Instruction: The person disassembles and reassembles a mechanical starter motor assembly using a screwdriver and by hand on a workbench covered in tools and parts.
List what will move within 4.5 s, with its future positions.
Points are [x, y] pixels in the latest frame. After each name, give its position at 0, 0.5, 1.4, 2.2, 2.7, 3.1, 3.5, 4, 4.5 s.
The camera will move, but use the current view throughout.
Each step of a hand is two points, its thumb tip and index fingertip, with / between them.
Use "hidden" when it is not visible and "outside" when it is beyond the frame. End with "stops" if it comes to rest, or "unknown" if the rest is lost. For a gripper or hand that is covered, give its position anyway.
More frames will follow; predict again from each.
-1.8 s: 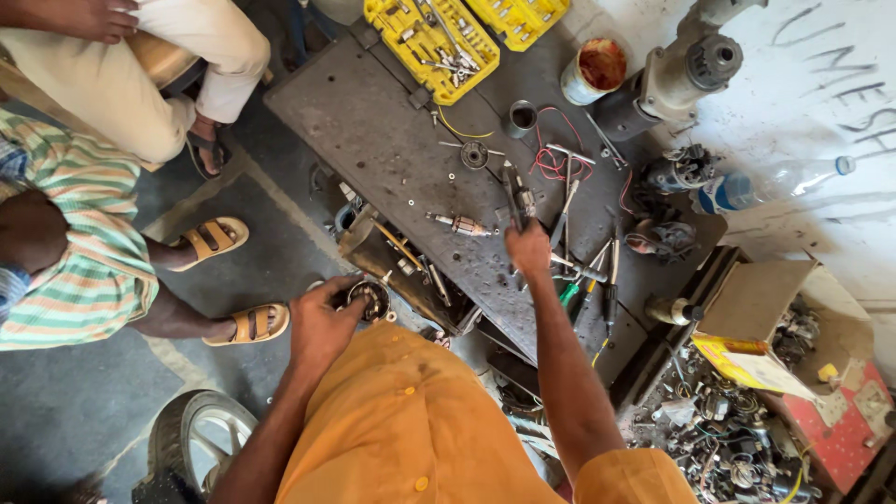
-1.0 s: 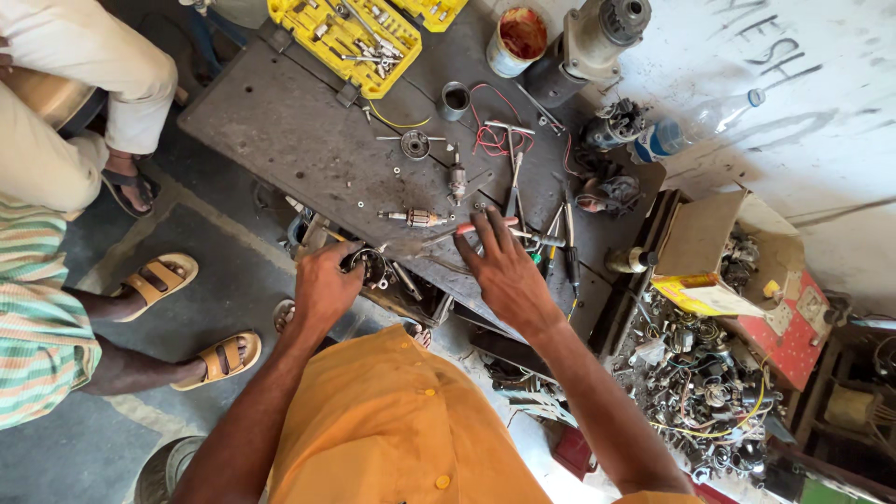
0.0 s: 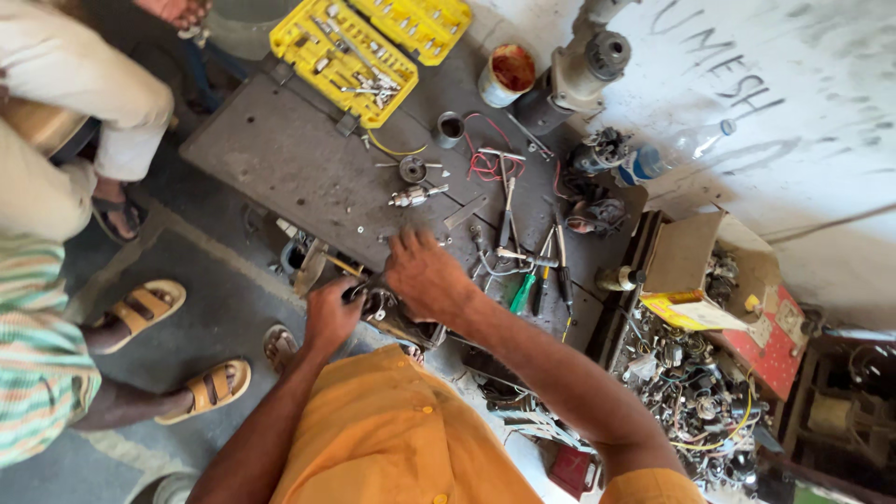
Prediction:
round metal brush-holder end cap: [370, 300] [345, 295] hidden [369, 291] [352, 286] [356, 288] [383, 281] [369, 269] [370, 266]
red-handled pliers: [394, 242] [372, 215] [359, 245] [397, 216] [347, 230] [344, 242] [365, 224] [364, 210] [374, 216]
left hand: [363, 294]/[359, 278] [360, 298]/[354, 285] [365, 292]/[359, 277] [365, 294]/[358, 276] [368, 331]/[365, 310] [382, 290]/[371, 275] [399, 301]/[389, 295] [378, 267]/[370, 260] [370, 262]/[359, 254]
right hand: [411, 294]/[410, 268] [359, 280]/[360, 229] [334, 317]/[335, 233] [370, 245]/[382, 187] [322, 270]/[338, 199] [326, 281]/[338, 210] [347, 264]/[358, 195] [342, 248]/[371, 185] [500, 261]/[515, 251]

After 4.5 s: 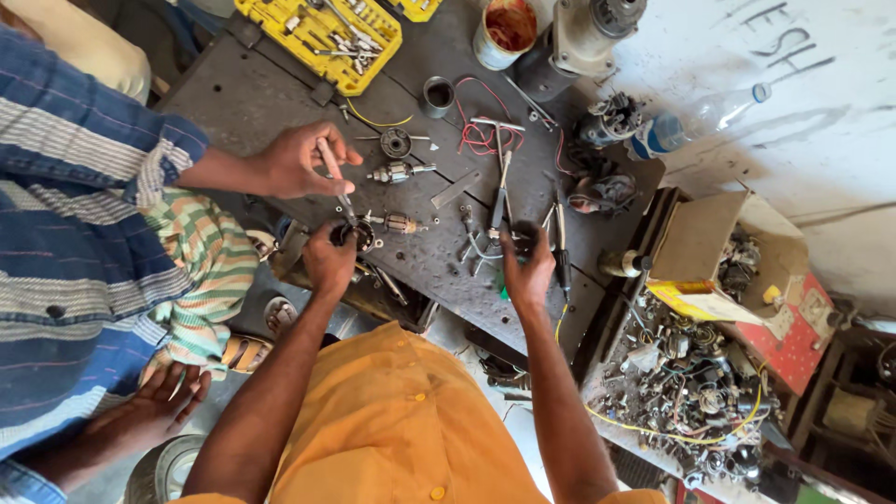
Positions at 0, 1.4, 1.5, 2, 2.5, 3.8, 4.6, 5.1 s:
round metal brush-holder end cap: [356, 235] [360, 235] [360, 235] [360, 235] [360, 235] [360, 235] [362, 257] [366, 251]
copper-wound armature: [400, 224] [473, 205] [472, 218] [491, 192] stops
left hand: [356, 231]/[344, 222] [335, 244]/[308, 231] [331, 253]/[304, 241] [344, 280]/[326, 266] [355, 265]/[334, 245] [390, 310]/[389, 303] [376, 270]/[340, 266] [378, 269]/[356, 261]
right hand: [495, 234]/[513, 222] [472, 224]/[487, 196] [471, 229]/[486, 201] [408, 216]/[394, 196] [403, 215]/[401, 205] [397, 305]/[395, 296] [372, 247]/[356, 244] [381, 246]/[369, 247]

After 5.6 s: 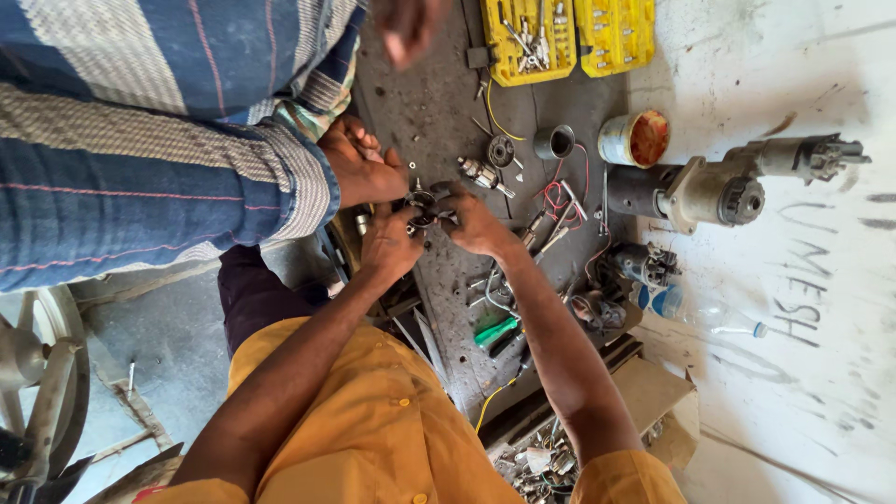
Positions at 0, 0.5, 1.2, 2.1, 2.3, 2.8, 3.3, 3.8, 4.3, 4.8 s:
right hand: [443, 222]/[427, 212] [434, 208]/[433, 197] [435, 224]/[429, 206] [435, 235]/[423, 216] [441, 230]/[427, 217] [439, 224]/[429, 213] [436, 221]/[426, 211] [442, 221]/[428, 214] [438, 223]/[428, 216] [437, 243]/[431, 216]

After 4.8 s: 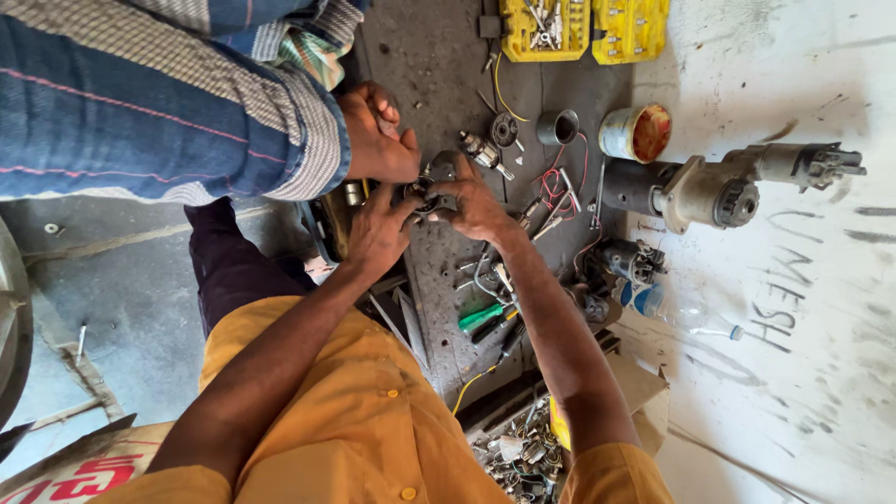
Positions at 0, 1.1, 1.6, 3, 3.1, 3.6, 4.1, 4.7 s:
round metal brush-holder end cap: [421, 199] [419, 190] [416, 181] [425, 187] [423, 188] [422, 189] [418, 189] [429, 189]
silver steel armature: [483, 151] [477, 142] [536, 249] [669, 116] [668, 117] [724, 207] [692, 179] [668, 116]
right hand: [430, 225]/[425, 196] [470, 171]/[497, 134] [515, 260]/[545, 247] [654, 115]/[676, 105] [646, 121]/[671, 111] [697, 222]/[721, 204] [666, 187]/[697, 178] [650, 112]/[668, 104]

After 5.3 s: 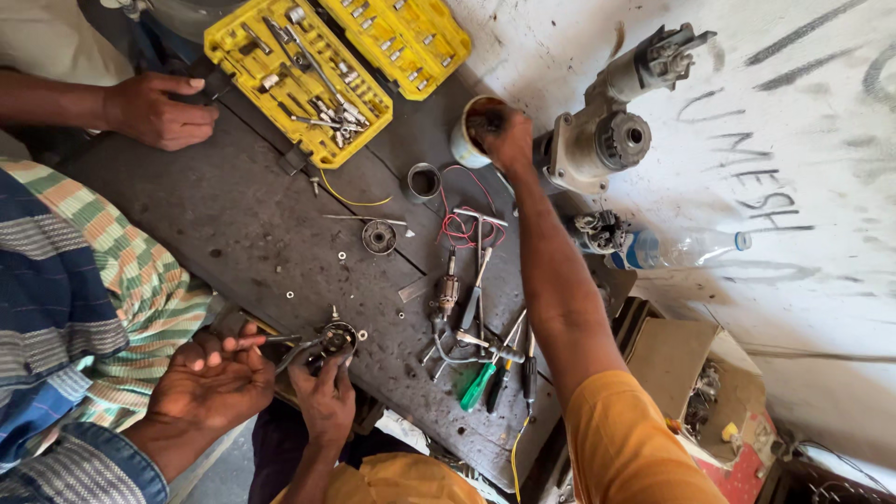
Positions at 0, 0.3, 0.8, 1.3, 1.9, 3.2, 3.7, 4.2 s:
copper-wound armature: [445, 293] [445, 293] [445, 293] [445, 293] [445, 293] [499, 133] [496, 123] [535, 192]
silver steel armature: [486, 126] [523, 136] [483, 319] [471, 323] [511, 281] [519, 285] stops
right hand: [475, 120]/[485, 108] [513, 139]/[534, 125] [489, 333]/[497, 306] [472, 341]/[481, 318] [504, 288]/[523, 278] [495, 147]/[502, 130] [492, 115]/[503, 111] [564, 218]/[554, 192]

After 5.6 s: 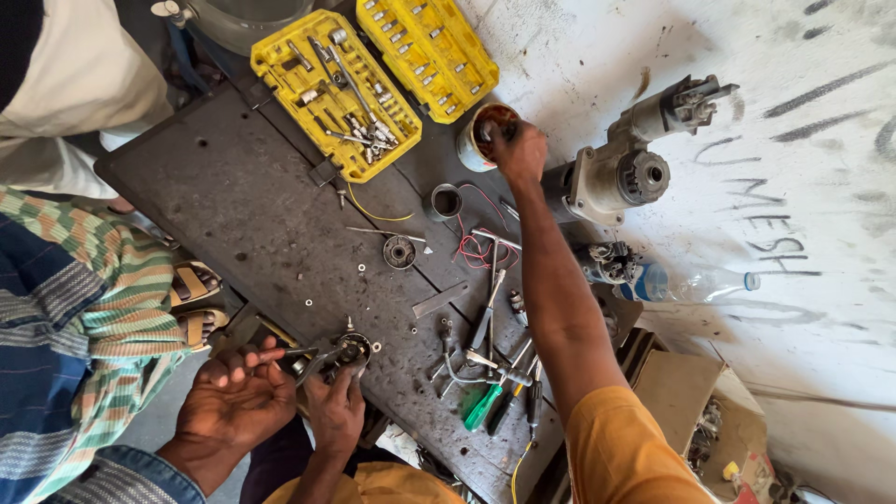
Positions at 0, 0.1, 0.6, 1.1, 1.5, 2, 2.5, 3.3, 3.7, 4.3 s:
round metal brush-holder end cap: [351, 350] [352, 352] [350, 351] [344, 361] [346, 359] [355, 361] [366, 355] [347, 374] [332, 358] [320, 363]
copper-wound armature: [498, 132] [492, 129] [528, 134] [562, 256] [409, 353] [365, 370] [363, 377] [354, 367] hidden hidden
left hand: [358, 376]/[360, 360] [358, 376]/[360, 361] [355, 379]/[356, 363] [350, 388]/[349, 371] [352, 395]/[351, 370] [367, 405]/[364, 372] [371, 403]/[369, 368] [362, 406]/[309, 373] [350, 365]/[337, 343] [350, 367]/[356, 350]
right hand: [493, 125]/[505, 126] [492, 117]/[507, 125] [533, 135]/[538, 132] [596, 293]/[591, 292] [456, 361]/[453, 345] [394, 365]/[387, 356] [383, 378]/[370, 367] [377, 366]/[365, 352] [342, 367]/[362, 359] [352, 400]/[355, 362]

